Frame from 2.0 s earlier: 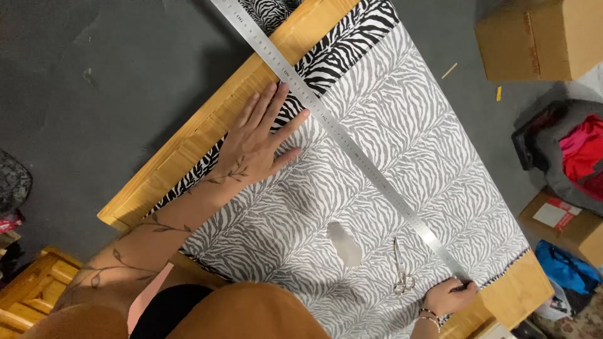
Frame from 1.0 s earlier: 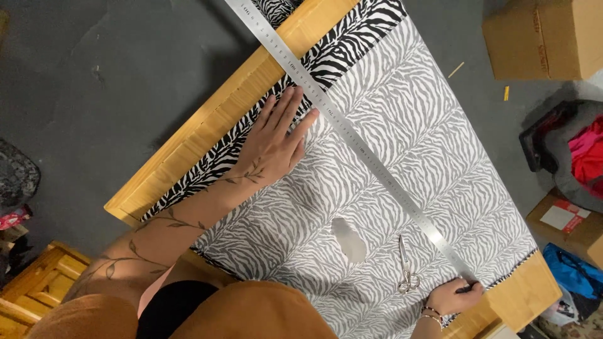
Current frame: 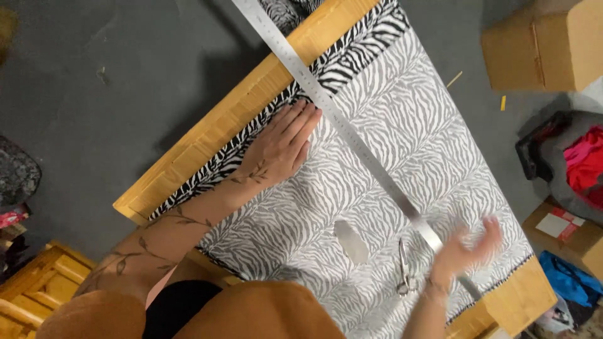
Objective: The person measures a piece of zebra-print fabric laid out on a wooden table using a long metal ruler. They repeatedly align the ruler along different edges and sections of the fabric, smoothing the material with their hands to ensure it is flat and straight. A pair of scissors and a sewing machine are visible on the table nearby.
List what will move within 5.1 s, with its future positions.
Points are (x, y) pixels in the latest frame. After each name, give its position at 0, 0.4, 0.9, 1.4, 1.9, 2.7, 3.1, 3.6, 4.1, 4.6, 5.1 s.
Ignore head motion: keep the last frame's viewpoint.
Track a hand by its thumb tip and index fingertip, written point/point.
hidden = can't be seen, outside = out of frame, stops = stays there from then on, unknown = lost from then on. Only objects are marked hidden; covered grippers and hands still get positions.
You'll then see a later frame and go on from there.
long metal ruler: (353, 139) (353, 139) (353, 139) (353, 139) (353, 139) (353, 139) (353, 139) (353, 139) (354, 143) (363, 149) (414, 199)
zebra-print fabric piece: (360, 190) (350, 188) (341, 185) (345, 183) (345, 182) (342, 185) (350, 188) (358, 192) stops
left hand: (309, 140)/(319, 113) (310, 142)/(316, 117) (274, 159)/(258, 116) (256, 186)/(235, 141) (261, 190)/(236, 141) (253, 196)/(232, 149) (239, 215)/(222, 166) (328, 141)/(324, 109) (328, 139)/(328, 102) (326, 143)/(332, 108) (347, 155)/(349, 122)
right hand: (470, 219)/(487, 217) (299, 100)/(284, 75) (290, 101)/(278, 79) (292, 99)/(280, 78) (287, 102)/(276, 76) (271, 112)/(271, 82) (298, 104)/(290, 84) (370, 112)/(366, 103) (407, 205)/(405, 198) (423, 214)/(424, 207) (470, 292)/(486, 293)

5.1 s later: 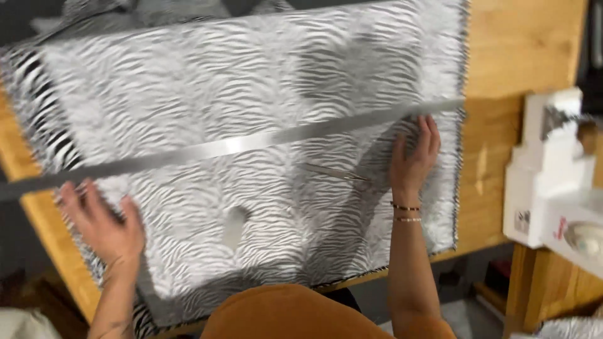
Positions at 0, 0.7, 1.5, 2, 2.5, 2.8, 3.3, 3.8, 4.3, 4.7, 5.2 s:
long metal ruler: (231, 146) (282, 131) (260, 135) (190, 164) stops
zebra-print fabric piece: (259, 155) (259, 155) (259, 155) (259, 155) (259, 155) (273, 193) (273, 192) (281, 194) (283, 192) (279, 187) (268, 173)
left hand: (125, 197)/(88, 180) (149, 193)/(117, 177) (135, 195)/(100, 179) (121, 204)/(82, 194) (156, 299)/(133, 283) (191, 317)/(167, 305) (190, 324)/(167, 307) (190, 320)/(167, 305) (186, 325)/(164, 310) (163, 315)/(146, 307) (155, 299)/(140, 296)
right hand: (406, 133)/(420, 117) (426, 116)/(448, 99) (426, 117)/(444, 95) (421, 123)/(438, 104) (399, 264)/(418, 247) (380, 273)/(402, 256) (381, 273)/(403, 256) (382, 269)/(402, 254) (382, 273)/(402, 256) (397, 273)/(413, 262) (402, 269)/(414, 260)

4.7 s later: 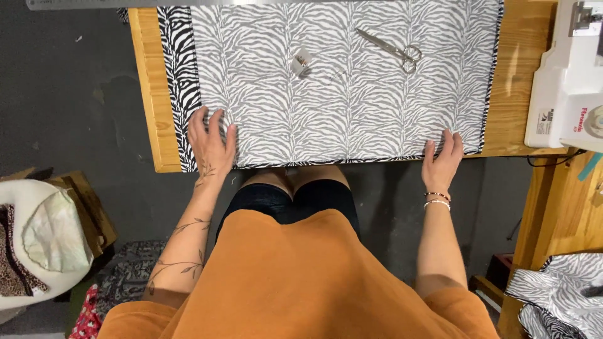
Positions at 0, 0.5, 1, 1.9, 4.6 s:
long metal ruler: (217, 2) (217, 2) (217, 2) outside outside
zebra-print fabric piece: (330, 71) (319, 55) (310, 45) stops
left hand: (232, 125)/(220, 111) (226, 112)/(218, 101) (243, 74)/(237, 61) (260, 16)/outside outside
right hand: (431, 141)/(447, 129) (434, 146)/(447, 135) (438, 148)/(445, 141) (453, 5)/outside (430, 3)/outside

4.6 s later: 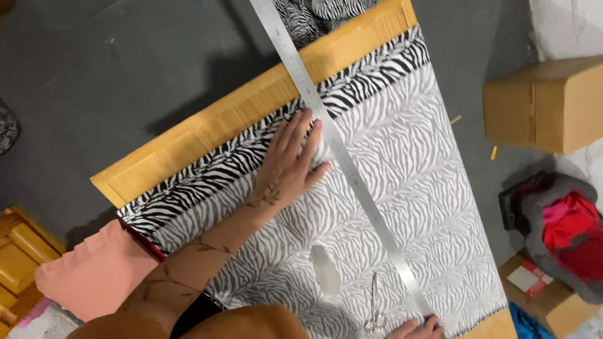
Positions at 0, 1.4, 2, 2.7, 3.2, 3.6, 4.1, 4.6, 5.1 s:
long metal ruler: (347, 165) (317, 233) stops
small sewing pin: hidden (334, 295) (295, 119) (315, 113) (310, 117) (307, 122) (303, 126) stops
left hand: (332, 161)/(321, 123) (242, 246)/(239, 231) (294, 165)/(281, 126) (292, 164)/(289, 136) (308, 170)/(291, 140) (308, 170)/(295, 140) (308, 166)/(296, 138) (302, 167)/(297, 139) (301, 169)/(299, 141)
right hand: (418, 316)/(433, 318) (337, 299)/(344, 295) (312, 130)/(313, 129) (319, 110)/(317, 112) (321, 125)/(316, 118) (318, 118)/(309, 122) (303, 117)/(306, 124) (304, 120)/(309, 125) (296, 122)/(303, 126)

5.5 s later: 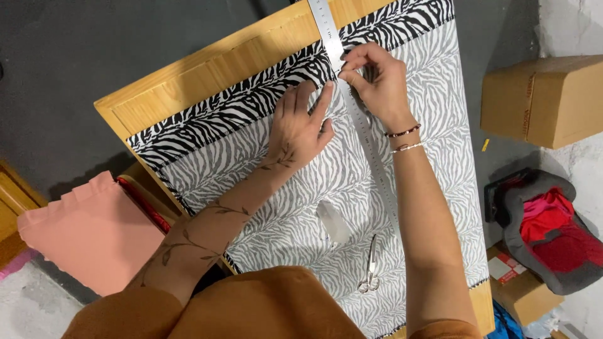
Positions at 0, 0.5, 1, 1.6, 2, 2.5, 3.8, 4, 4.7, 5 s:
small sewing pin: hidden hidden hidden (328, 252) (322, 251) (342, 246) (257, 111) (256, 109) (255, 115) (256, 115)
left hand: (326, 116)/(329, 82) (325, 114)/(327, 84) (280, 141)/(263, 96) (258, 164)/(223, 117) (323, 120)/(305, 70) (251, 154)/(211, 98) (231, 139)/(198, 105) (264, 162)/(235, 130) (272, 157)/(244, 127) (262, 156)/(233, 128)
right hand: (339, 71)/(346, 61) (340, 75)/(341, 66) (357, 232)/(361, 228) (327, 256)/(332, 257) (324, 253)/(327, 256) (344, 255)/(346, 247) (256, 109)/(257, 112) (259, 109)/(256, 111) (253, 114)/(254, 112) (253, 112)/(254, 111)

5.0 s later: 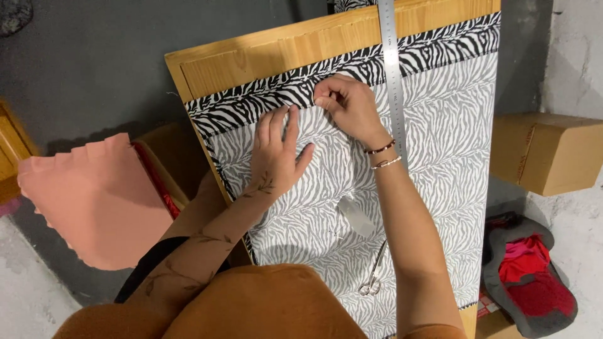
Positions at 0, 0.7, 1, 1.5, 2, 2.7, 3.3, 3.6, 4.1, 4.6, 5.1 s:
long metal ruler: (397, 115) (397, 115) (397, 115) (453, 188) (484, 214) (499, 277) (499, 277) (499, 277) (517, 265) (523, 263) (523, 249)
left hand: (312, 141)/(296, 108) (307, 149)/(291, 112) (356, 114)/(362, 81) (361, 137)/(368, 93) (370, 154)/(388, 121) (286, 214)/(306, 207) (240, 216)/(245, 213) (356, 180)/(352, 174) (419, 192)/(448, 176) (415, 197)/(443, 181) (415, 197)/(441, 184)
right hand: (313, 97)/(315, 97) (350, 95)/(350, 86) (409, 146)/(411, 144) (423, 248)/(427, 246) (419, 290)/(437, 294) outside outside outside (415, 289)/(437, 293) (446, 268)/(457, 284) (471, 252)/(481, 278)

